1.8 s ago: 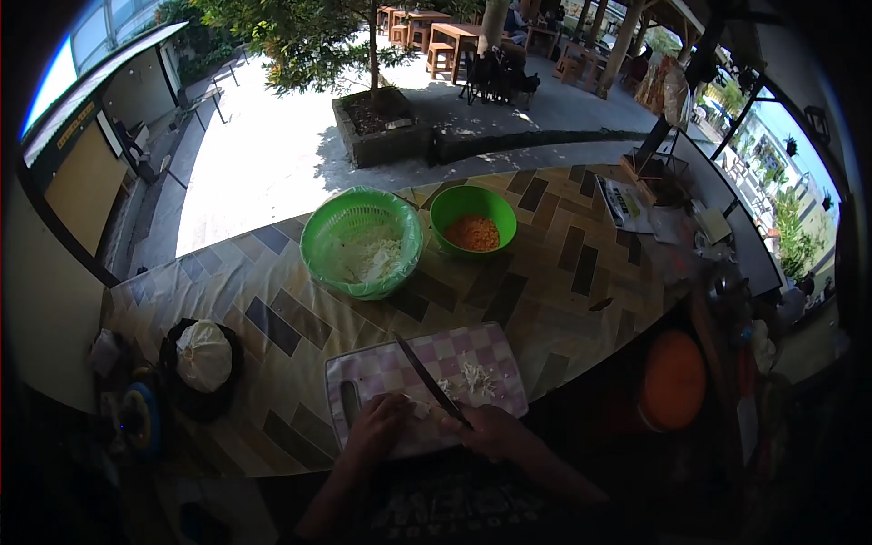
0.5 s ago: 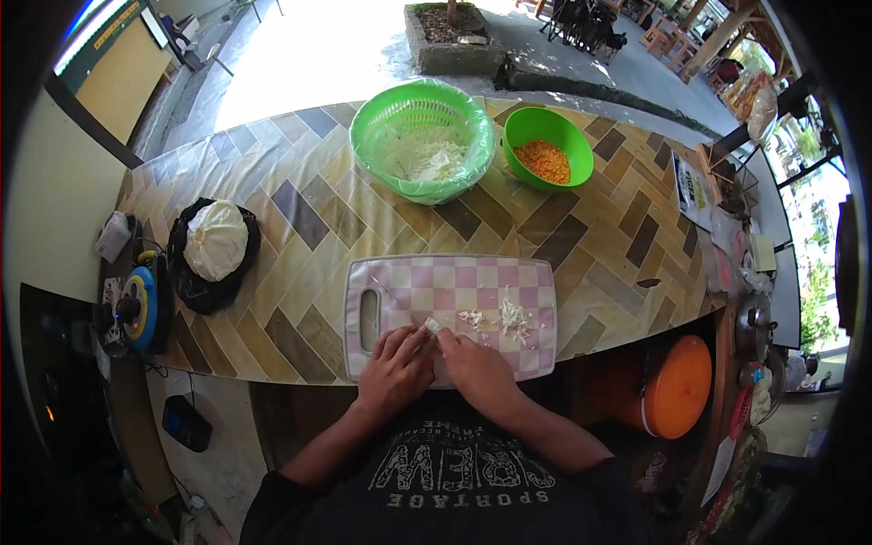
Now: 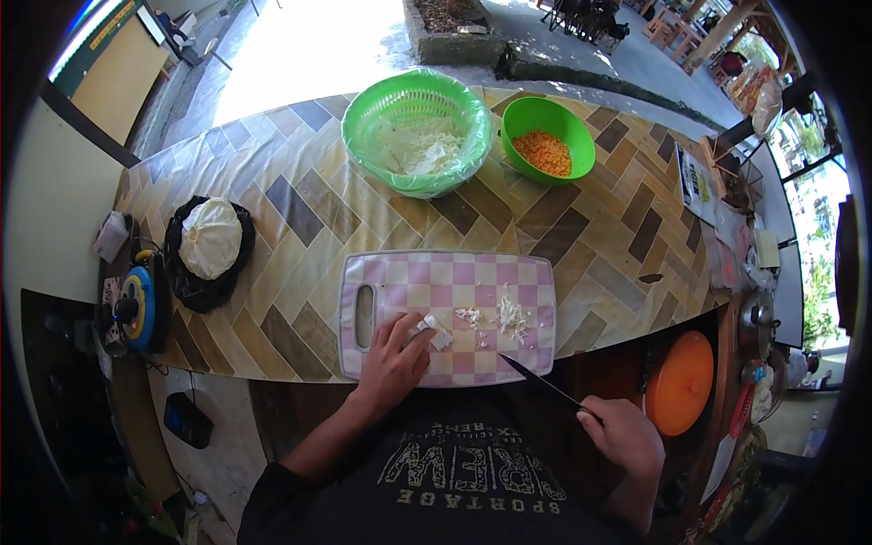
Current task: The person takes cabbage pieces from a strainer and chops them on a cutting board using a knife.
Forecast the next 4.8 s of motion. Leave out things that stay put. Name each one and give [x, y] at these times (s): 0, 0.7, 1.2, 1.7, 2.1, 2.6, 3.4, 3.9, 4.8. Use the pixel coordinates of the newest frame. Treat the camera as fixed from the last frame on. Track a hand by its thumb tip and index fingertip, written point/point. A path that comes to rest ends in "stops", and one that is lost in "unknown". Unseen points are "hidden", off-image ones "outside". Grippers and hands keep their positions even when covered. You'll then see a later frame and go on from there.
kitchen knife with dark handle: [548, 387] [450, 335] [445, 325] [448, 332] [444, 325] [435, 307] [436, 316] [438, 323] [433, 325]
right hand: [583, 414]/[590, 416] [477, 375]/[484, 369] [468, 372]/[475, 366] [468, 375]/[477, 373] [460, 369]/[471, 364] [451, 351]/[462, 352] [452, 359]/[465, 361] [454, 364]/[465, 365] [447, 362]/[459, 365]

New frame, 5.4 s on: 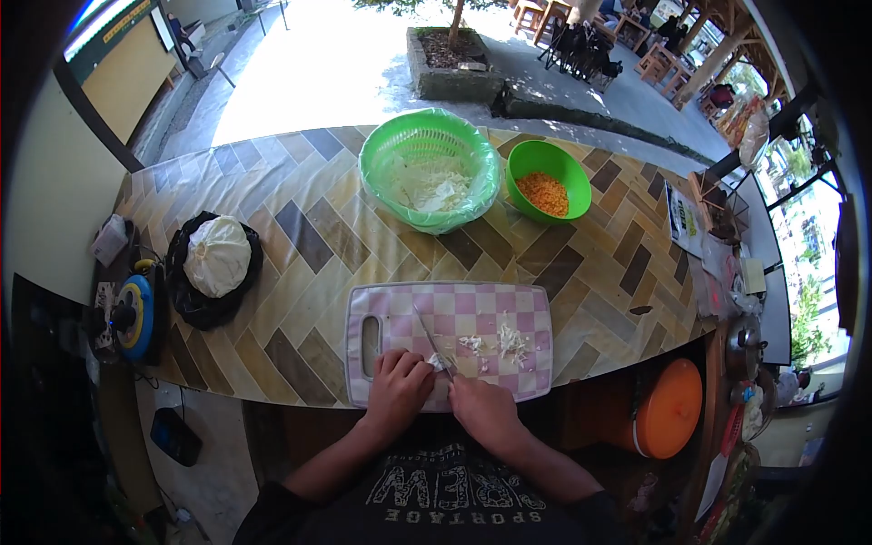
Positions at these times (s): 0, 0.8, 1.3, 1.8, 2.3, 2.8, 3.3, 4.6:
kitchen knife with dark handle: [437, 354] [437, 357] [435, 355] [434, 355] [442, 355] [469, 345] [475, 362] [461, 352]
left hand: [430, 378]/[428, 372] [431, 381]/[430, 372] [430, 381]/[428, 375] [430, 381]/[428, 373] [430, 381]/[427, 374] [428, 383]/[428, 370] [490, 403]/[492, 364] [429, 384]/[434, 359]
right hand: [451, 388]/[460, 391] [453, 393]/[465, 397] [451, 391]/[463, 393] [452, 392]/[465, 393] [459, 389]/[470, 391] [486, 384]/[499, 385] [509, 402]/[519, 381] [484, 398]/[488, 377]

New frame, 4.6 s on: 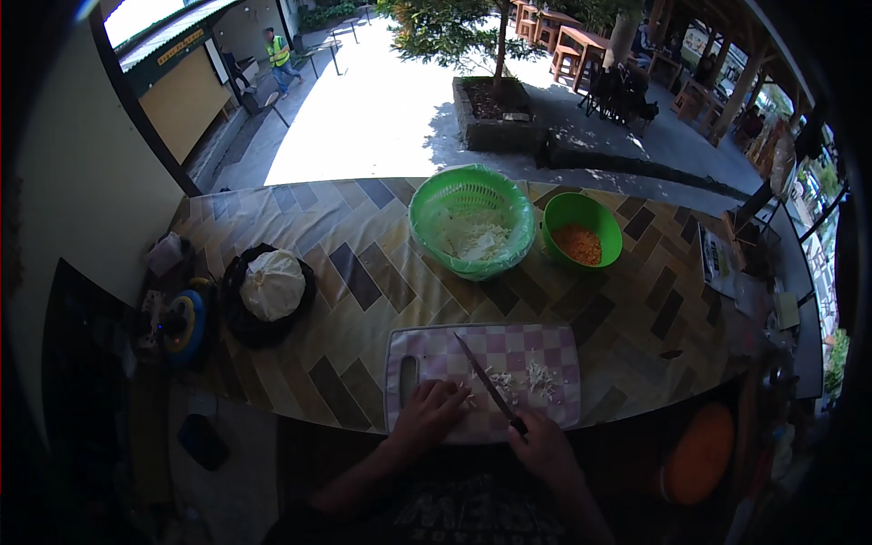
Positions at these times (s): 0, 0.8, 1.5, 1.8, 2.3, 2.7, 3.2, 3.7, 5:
kitchen knife with dark handle: [492, 388] [498, 392] [480, 402] [473, 402] [470, 404] [466, 400] [463, 396] [466, 397] [459, 393]
left hand: [459, 415]/[466, 393] [457, 418]/[466, 404] [458, 416]/[464, 403] [460, 415]/[462, 406] [457, 415]/[461, 404] stops
right hand: [509, 431]/[515, 413] [516, 433]/[522, 420] [499, 447]/[512, 442] [489, 447]/[505, 439] [494, 446]/[501, 436] [488, 443]/[498, 433] [485, 444]/[493, 437] [488, 449]/[493, 449] [481, 449]/[484, 446]

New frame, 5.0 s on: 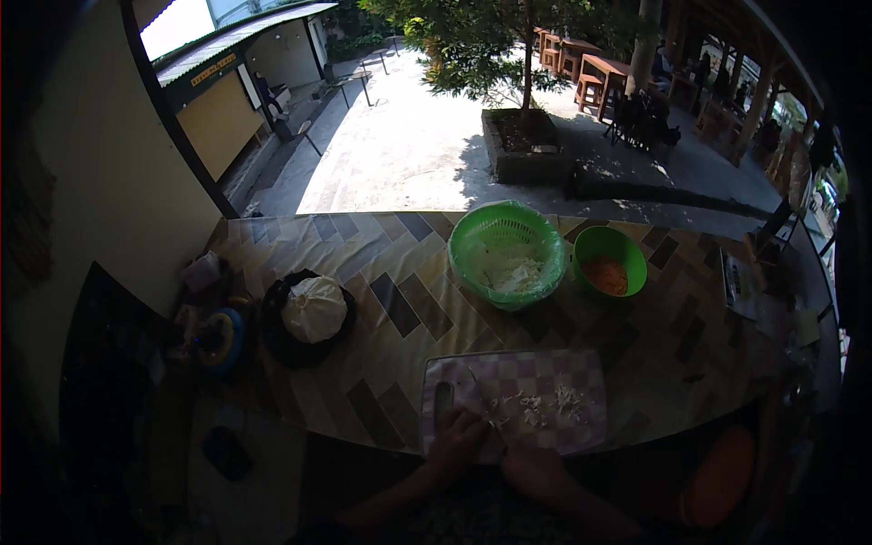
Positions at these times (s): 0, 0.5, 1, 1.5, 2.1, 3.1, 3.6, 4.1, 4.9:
kitchen knife with dark handle: [492, 416] [488, 415] [488, 415] [488, 415] [499, 423] [580, 433] [517, 431] [536, 426] [572, 405]
large pale cabbage leaf: hidden hidden hidden hidden hidden hidden [518, 267] [518, 255] [506, 375]
left hand: [480, 438]/[486, 427] [482, 435]/[484, 426] [484, 435]/[485, 427] [481, 438]/[483, 429] [483, 407]/[480, 399] [501, 263]/[504, 257] [515, 277]/[508, 262] [516, 248]/[522, 235] [494, 389]/[498, 360]
right hand: [510, 468]/[513, 466] [509, 468]/[512, 469] [505, 471]/[511, 470] [503, 468]/[508, 468] [515, 464]/[517, 461] [605, 474]/[615, 465] [541, 468]/[548, 458] [554, 466]/[562, 456] [572, 450]/[570, 450]

